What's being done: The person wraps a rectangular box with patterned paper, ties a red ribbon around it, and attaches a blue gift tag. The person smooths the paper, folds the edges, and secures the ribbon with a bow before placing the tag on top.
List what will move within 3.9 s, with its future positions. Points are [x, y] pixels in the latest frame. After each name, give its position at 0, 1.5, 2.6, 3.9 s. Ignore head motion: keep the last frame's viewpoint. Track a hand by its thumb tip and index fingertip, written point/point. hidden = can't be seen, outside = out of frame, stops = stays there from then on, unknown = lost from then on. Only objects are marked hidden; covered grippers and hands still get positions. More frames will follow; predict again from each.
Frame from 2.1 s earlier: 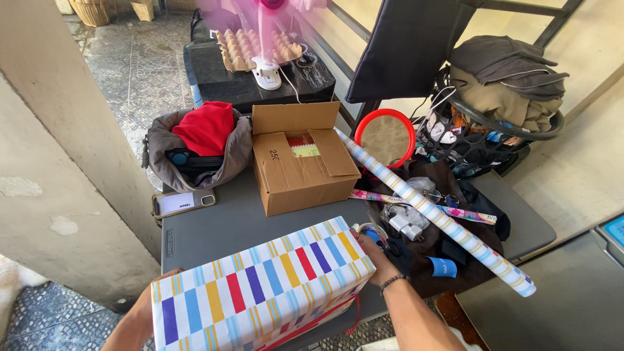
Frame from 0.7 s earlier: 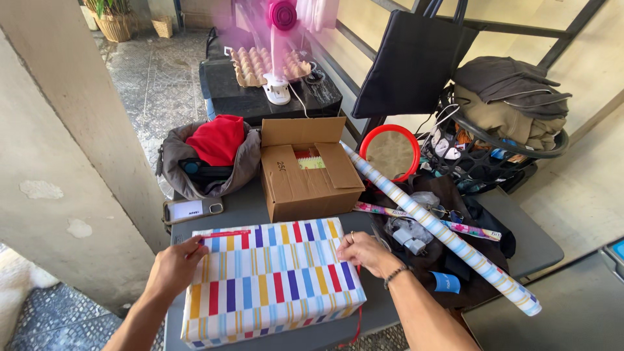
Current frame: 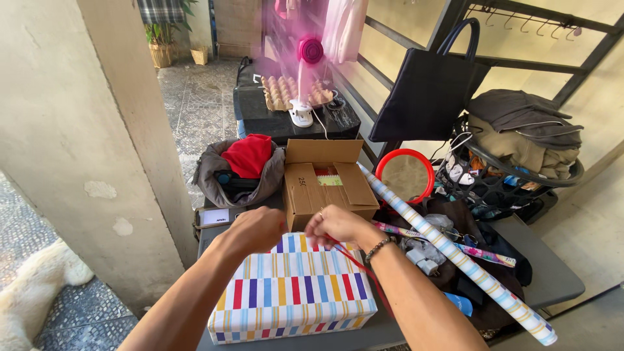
red ribbon: [346, 253] [285, 219] [289, 234] [291, 256]
left hand: [281, 229]/[278, 232] [263, 195]/[265, 189] [248, 193]/[259, 182] [281, 210]/[305, 198]
right hand: [317, 233]/[309, 237] [310, 214]/[309, 223] [331, 241]/[340, 258] [292, 217]/[304, 215]

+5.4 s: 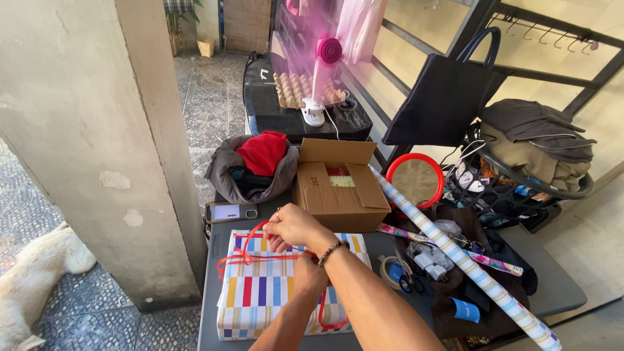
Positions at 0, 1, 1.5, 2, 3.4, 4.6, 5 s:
box wrapped in striped paper: [291, 285] [291, 285] [291, 285] [291, 285] [291, 285] [291, 285] [304, 306]
red ribbon: [263, 255] [259, 262] [274, 263] [278, 253] [299, 268] [288, 289] [289, 290]
left hand: [332, 260]/[324, 260] outside [354, 274]/[339, 271] [326, 317]/[320, 315] [310, 334]/[306, 332] outside outside
right hand: [266, 227]/[270, 240] [261, 218]/[262, 228] [266, 219]/[267, 229] [260, 223]/[259, 231] [325, 193]/[320, 200] [283, 241]/[285, 241] [299, 253]/[301, 258]

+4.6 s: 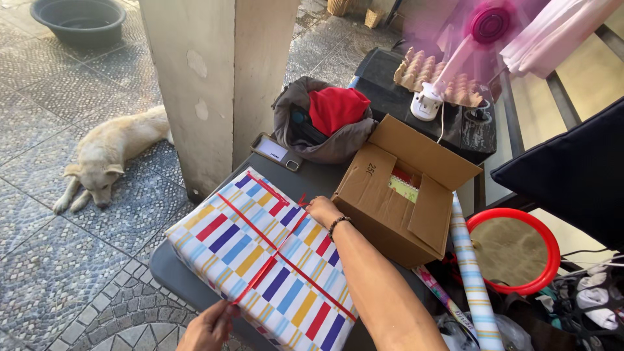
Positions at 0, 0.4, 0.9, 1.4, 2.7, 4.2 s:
box wrapped in striped paper: [268, 261] [269, 274] [258, 281] [245, 273] [275, 303] [275, 303]
red ribbon: [277, 252] [275, 252] [263, 256] [252, 256] [273, 261] [263, 253]
left hand: [229, 309]/[234, 308] [208, 304]/[220, 308] [180, 299]/[196, 301] [171, 288]/[178, 291] [281, 226]/[275, 230] [267, 267]/[267, 267]
right hand: [304, 206]/[307, 209] [310, 228]/[310, 233] [300, 241]/[289, 244] [292, 232]/[287, 232] [308, 253]/[304, 247] [263, 243]/[265, 245]

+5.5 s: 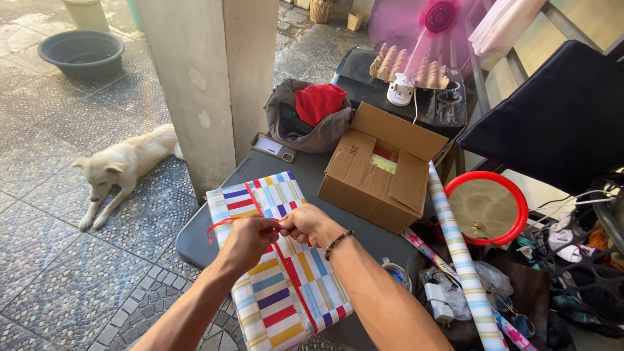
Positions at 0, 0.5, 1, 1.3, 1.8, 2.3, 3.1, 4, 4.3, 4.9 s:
red ribbon: [276, 234] [271, 236] [272, 233] [270, 226] [272, 228] [276, 233] [281, 229] [277, 219] [271, 233] [289, 236]
left hand: [277, 234]/[278, 226] [248, 245]/[248, 247] [259, 228]/[259, 231] [261, 221]/[261, 224] [267, 225]/[272, 221] [264, 236]/[279, 229] [279, 228]/[279, 222] [280, 234]/[284, 229] [259, 231]/[261, 221] [287, 236]/[289, 235]
right hand: [280, 222]/[279, 227] [287, 229]/[286, 225] [278, 235]/[283, 232] [282, 229]/[287, 235] [287, 223]/[291, 231] [287, 227]/[289, 231] [285, 234]/[284, 233] [283, 233]/[281, 239] [281, 229]/[280, 227] [293, 227]/[293, 228]

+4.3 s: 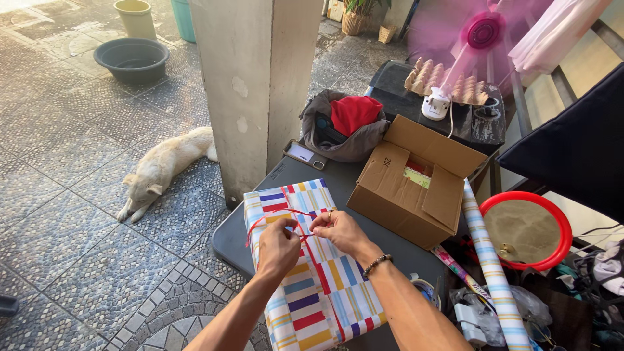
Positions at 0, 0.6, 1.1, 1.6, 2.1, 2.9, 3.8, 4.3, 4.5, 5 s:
red ribbon: [304, 235] [321, 240] [318, 247] [320, 239] [321, 241] [324, 254] [326, 251] stops
left hand: [293, 232]/[295, 222] [320, 239]/[322, 238] [302, 236]/[303, 241] [317, 226]/[317, 219] [319, 239]/[318, 241] [321, 241]/[325, 239] [326, 248]/[321, 245] [320, 249]/[323, 245] [321, 248]/[321, 247] [304, 247]/[301, 251]
right hand: [314, 232]/[313, 230] [325, 231]/[326, 232] [334, 240]/[329, 240] [323, 233]/[319, 233] [332, 240]/[331, 240] [327, 242]/[323, 243] [329, 246]/[332, 246] [326, 246]/[327, 248] [327, 247]/[328, 249] [340, 239]/[338, 242]

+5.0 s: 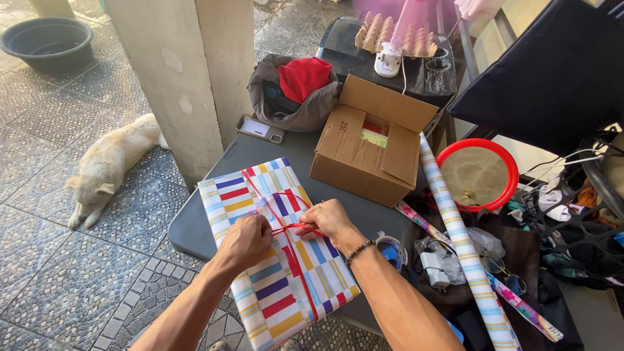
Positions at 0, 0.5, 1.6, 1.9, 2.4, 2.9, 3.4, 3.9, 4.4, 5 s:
red ribbon: [286, 228] [286, 228] [284, 229] [284, 228] [276, 225] [281, 226] [279, 227] [278, 225] [269, 225] [269, 225]
blue gift tag: [455, 332] [455, 332] [455, 332] [455, 332] [455, 332] [455, 332] [455, 332] [455, 332] [455, 332] [450, 320]
left hand: [266, 230]/[264, 235] [266, 230]/[263, 236] [269, 207]/[267, 208] [280, 210]/[266, 223] [272, 213]/[267, 215] [269, 219]/[264, 215] [268, 217]/[265, 216] [257, 231]/[249, 230] [321, 239]/[318, 228] [402, 290]/[396, 284]
right hand: [303, 215]/[302, 219] [304, 216]/[303, 221] [298, 176]/[292, 174] [290, 188]/[287, 184] [276, 213]/[270, 209] [276, 215]/[270, 213] [279, 215]/[275, 220] [280, 201]/[280, 202] [345, 216]/[344, 221] [424, 295]/[424, 296]

